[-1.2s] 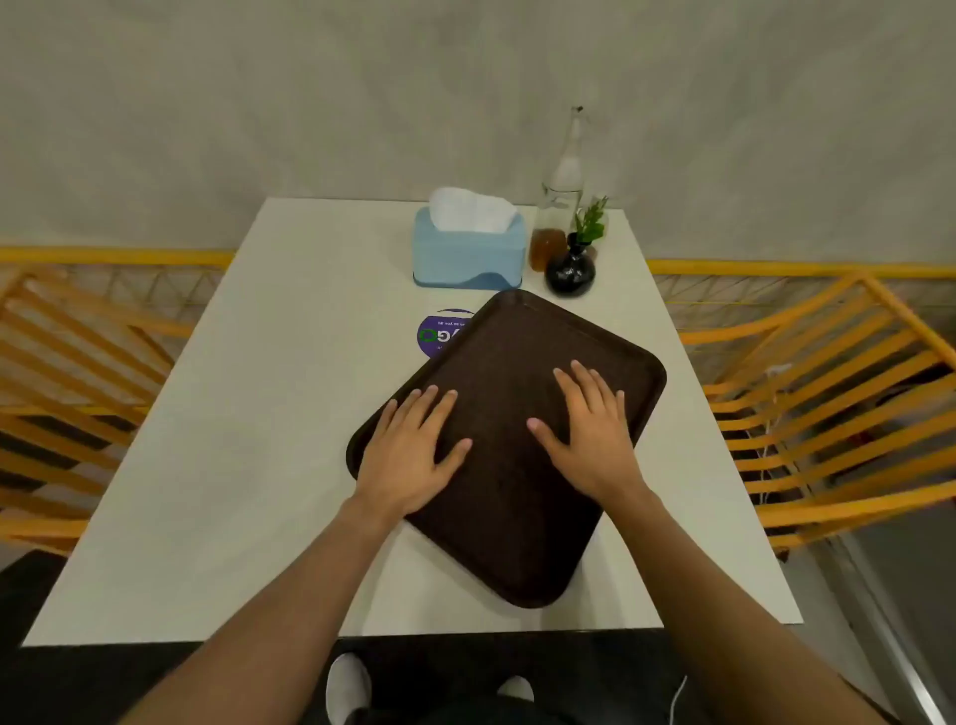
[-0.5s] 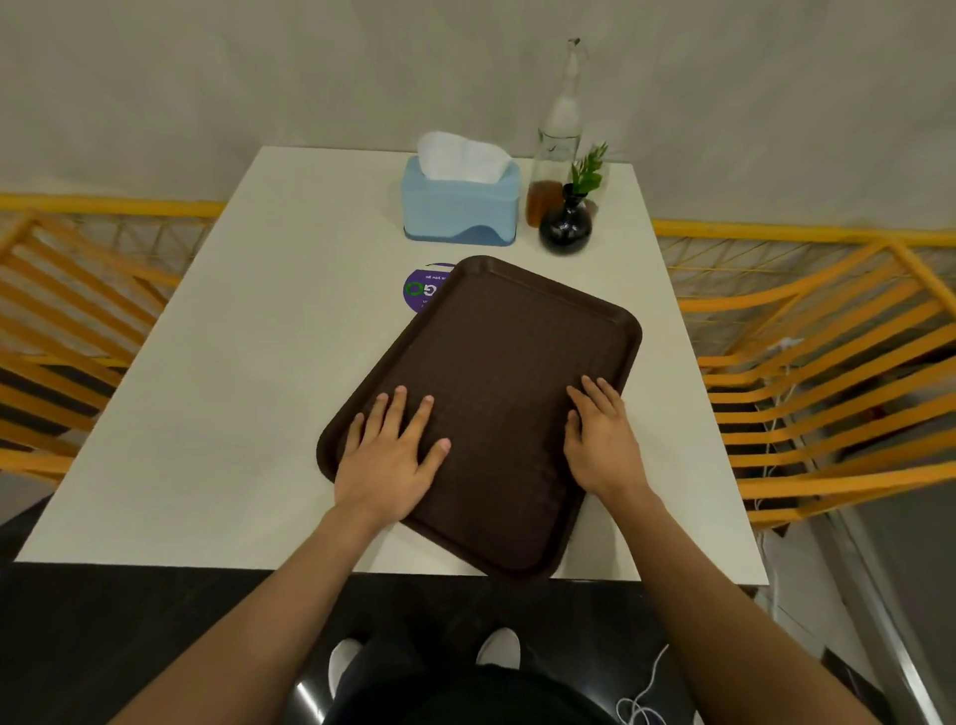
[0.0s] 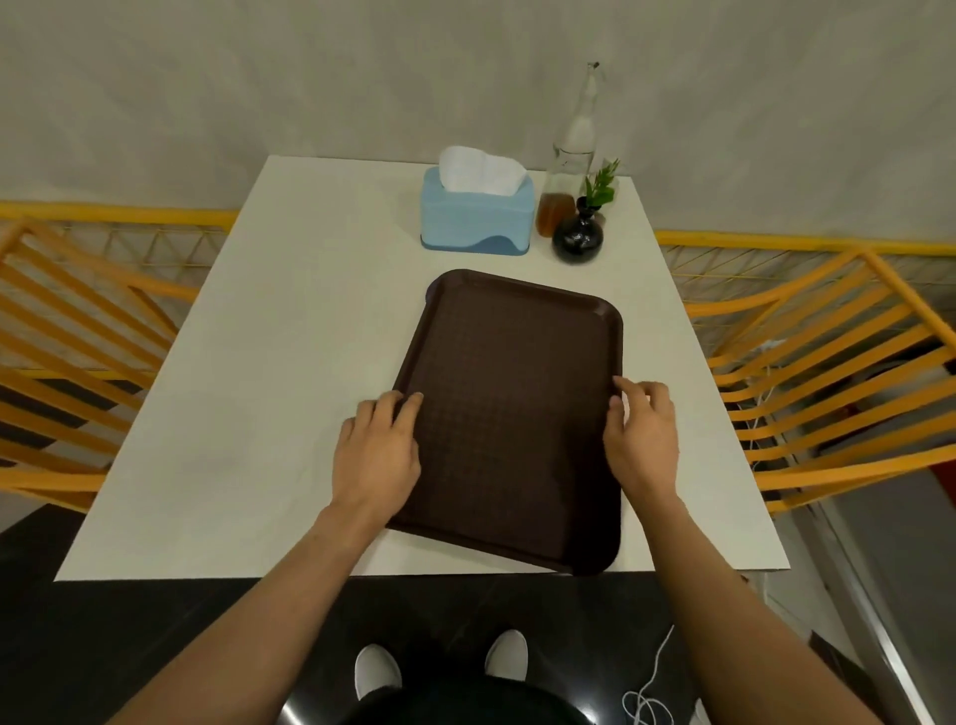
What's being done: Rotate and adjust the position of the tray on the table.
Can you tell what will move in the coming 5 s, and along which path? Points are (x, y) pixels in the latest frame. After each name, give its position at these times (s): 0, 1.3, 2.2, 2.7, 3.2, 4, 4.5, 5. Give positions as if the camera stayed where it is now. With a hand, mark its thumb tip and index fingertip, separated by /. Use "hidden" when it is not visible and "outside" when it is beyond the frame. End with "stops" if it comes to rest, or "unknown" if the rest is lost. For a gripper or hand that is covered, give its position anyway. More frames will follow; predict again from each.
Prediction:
dark brown plastic tray: (505, 413) (387, 397) (309, 361) (320, 383) (321, 384) (315, 369) (317, 363) (311, 372)
left hand: (408, 437)/(411, 399) (263, 447)/(247, 416) (169, 394)/(159, 359) (172, 404)/(171, 368) (175, 405)/(170, 368) (174, 393)/(169, 354) stops
right hand: (616, 397)/(620, 380) (475, 378)/(487, 352) (368, 361)/(401, 326) (369, 399)/(410, 363) (373, 400)/(414, 362) (368, 384)/(405, 349) stops

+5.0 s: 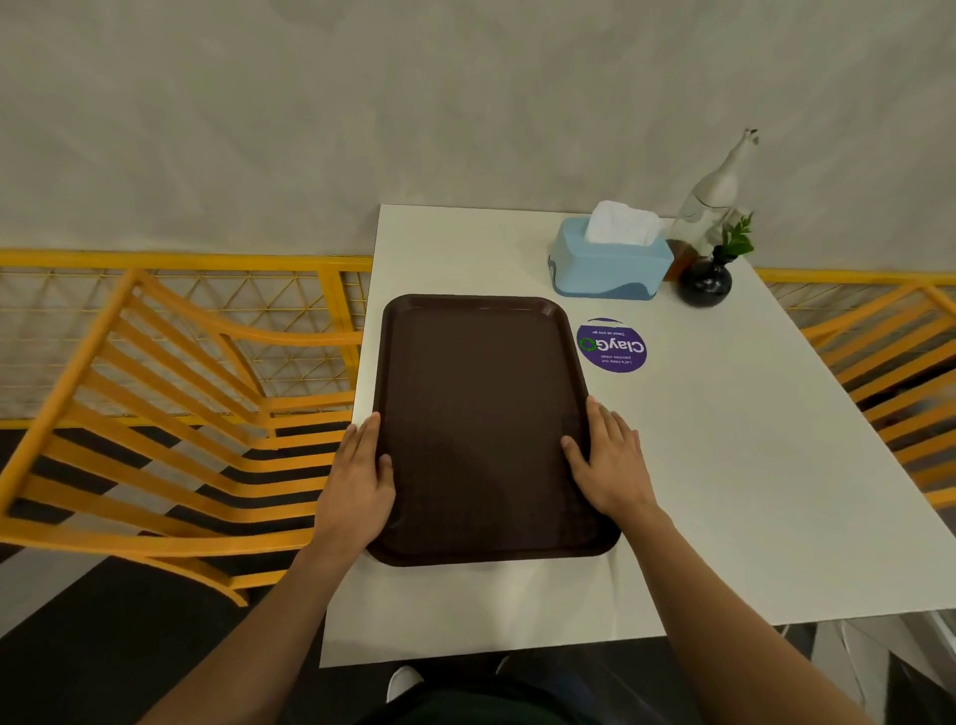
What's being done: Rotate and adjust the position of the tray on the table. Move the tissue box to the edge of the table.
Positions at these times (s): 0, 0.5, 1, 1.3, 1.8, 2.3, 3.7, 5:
dark brown plastic tray: (484, 423) (458, 413) stops
light blue tissue box: (609, 256) (609, 256) (609, 256) (614, 257) (600, 263) (592, 239) (442, 230) (433, 207)
left hand: (386, 449)/(370, 410) (469, 384)/(451, 348) (617, 287)/(585, 247) (612, 274)/(566, 231) (600, 284)/(568, 251) (591, 263)/(558, 228) (424, 250)/(397, 216) (408, 228)/(368, 196)
right hand: (568, 434)/(594, 396) (623, 391)/(646, 363) (675, 288)/(698, 253) (657, 269)/(681, 233) (636, 281)/(664, 244) (635, 257)/(658, 221) (462, 240)/(492, 202) (461, 225)/(470, 214)

